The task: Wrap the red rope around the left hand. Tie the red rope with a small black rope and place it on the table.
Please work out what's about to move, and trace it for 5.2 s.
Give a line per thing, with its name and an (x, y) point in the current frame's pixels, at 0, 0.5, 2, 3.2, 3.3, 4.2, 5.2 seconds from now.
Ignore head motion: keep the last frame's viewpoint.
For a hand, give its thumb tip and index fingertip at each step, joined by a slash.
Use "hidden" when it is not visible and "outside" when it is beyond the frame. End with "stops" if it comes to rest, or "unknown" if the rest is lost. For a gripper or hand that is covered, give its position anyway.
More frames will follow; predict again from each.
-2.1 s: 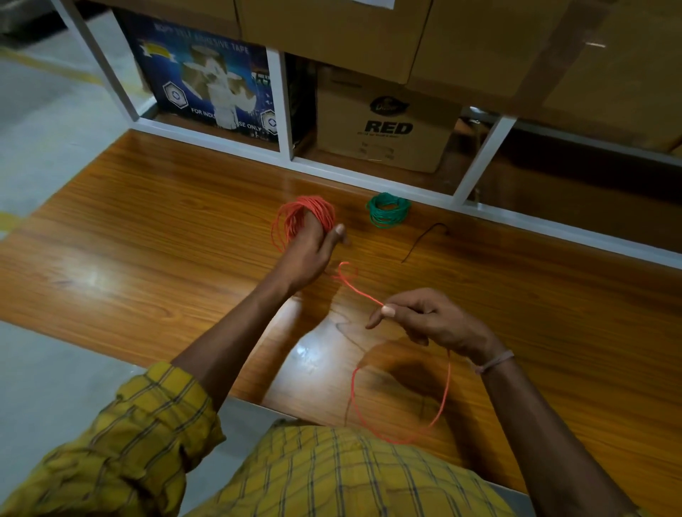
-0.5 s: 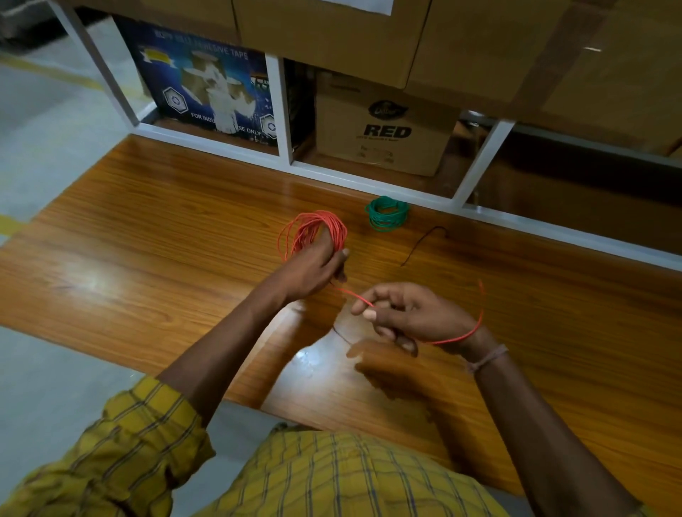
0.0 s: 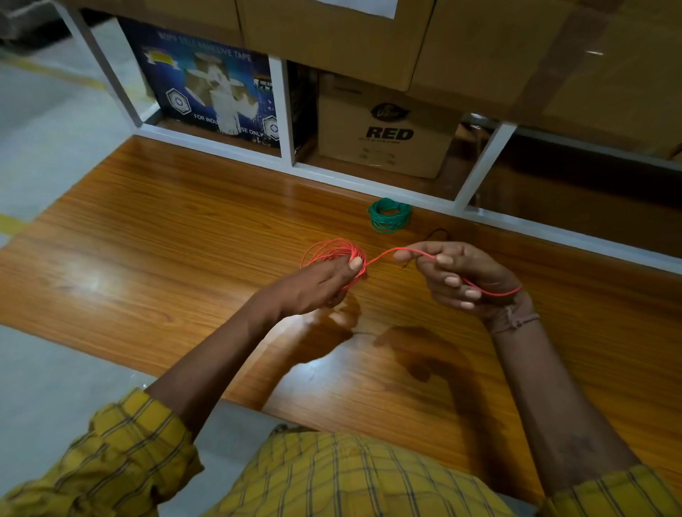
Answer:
red rope: (339, 257) (359, 276) (350, 231) (363, 277) stops
small black tie: (430, 233) (430, 233) (430, 233) (430, 233) (430, 233) (430, 233) (415, 177)
left hand: (358, 259)/(358, 283) (356, 252)/(365, 297) (327, 202)/(366, 215) (354, 245)/(364, 270) (359, 239)/(361, 264) (354, 246)/(344, 256) (353, 244)/(345, 255)
right hand: (417, 259)/(393, 266) (417, 243)/(408, 241) (369, 248)/(395, 222) (374, 279)/(373, 243) (376, 274)/(376, 250) (403, 243)/(403, 257) (415, 245)/(416, 247)

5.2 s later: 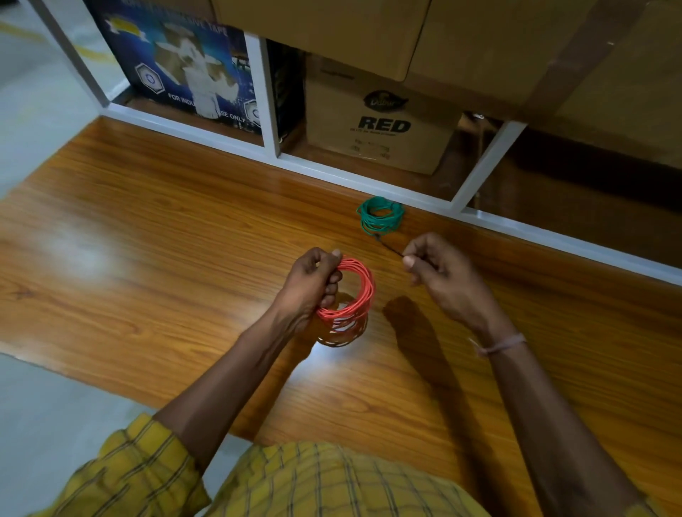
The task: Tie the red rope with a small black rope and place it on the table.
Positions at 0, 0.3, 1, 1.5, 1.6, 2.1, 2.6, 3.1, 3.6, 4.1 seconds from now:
red rope: (347, 289) (349, 290) (354, 302) (349, 292) (347, 292) (354, 303) (361, 301) (365, 305) (365, 304) (360, 315)
small black tie: (394, 250) (380, 292) (365, 265) (374, 284) (379, 287) (383, 272) (386, 291) (389, 303) (384, 306) (389, 300)
left hand: (338, 254)/(329, 267) (344, 253)/(336, 267) (361, 257)/(353, 271) (353, 255)/(353, 262) (351, 258)/(353, 263) (357, 267)/(362, 272) (362, 259)/(369, 257) (364, 262)/(371, 258) (367, 265)/(373, 262) (375, 275)/(381, 268)
right hand: (406, 260)/(407, 262) (385, 297)/(379, 293) (379, 290)/(378, 294) (384, 291)/(381, 289) (392, 289)/(391, 292) (390, 259)/(391, 262) (394, 263)/(392, 273) (392, 277)/(393, 292) (389, 270)/(387, 287) (407, 259)/(403, 250)

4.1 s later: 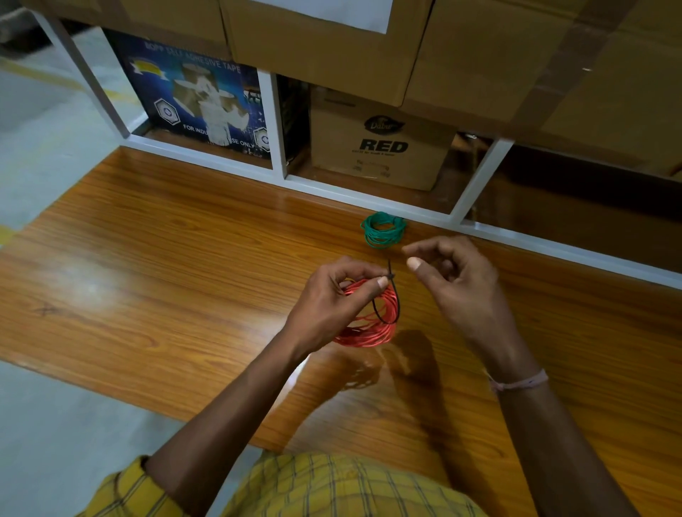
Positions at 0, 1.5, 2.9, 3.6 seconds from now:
red rope: (369, 318) (349, 344) (384, 302) (430, 246)
small black tie: (395, 302) (374, 293) (381, 252) (432, 229)
left hand: (381, 280)/(386, 273) (368, 308)/(367, 318) (380, 268)/(381, 277) (389, 254)/(393, 223)
right hand: (411, 263)/(407, 255) (398, 263)/(398, 252) (398, 305)/(400, 299) (431, 246)/(450, 231)

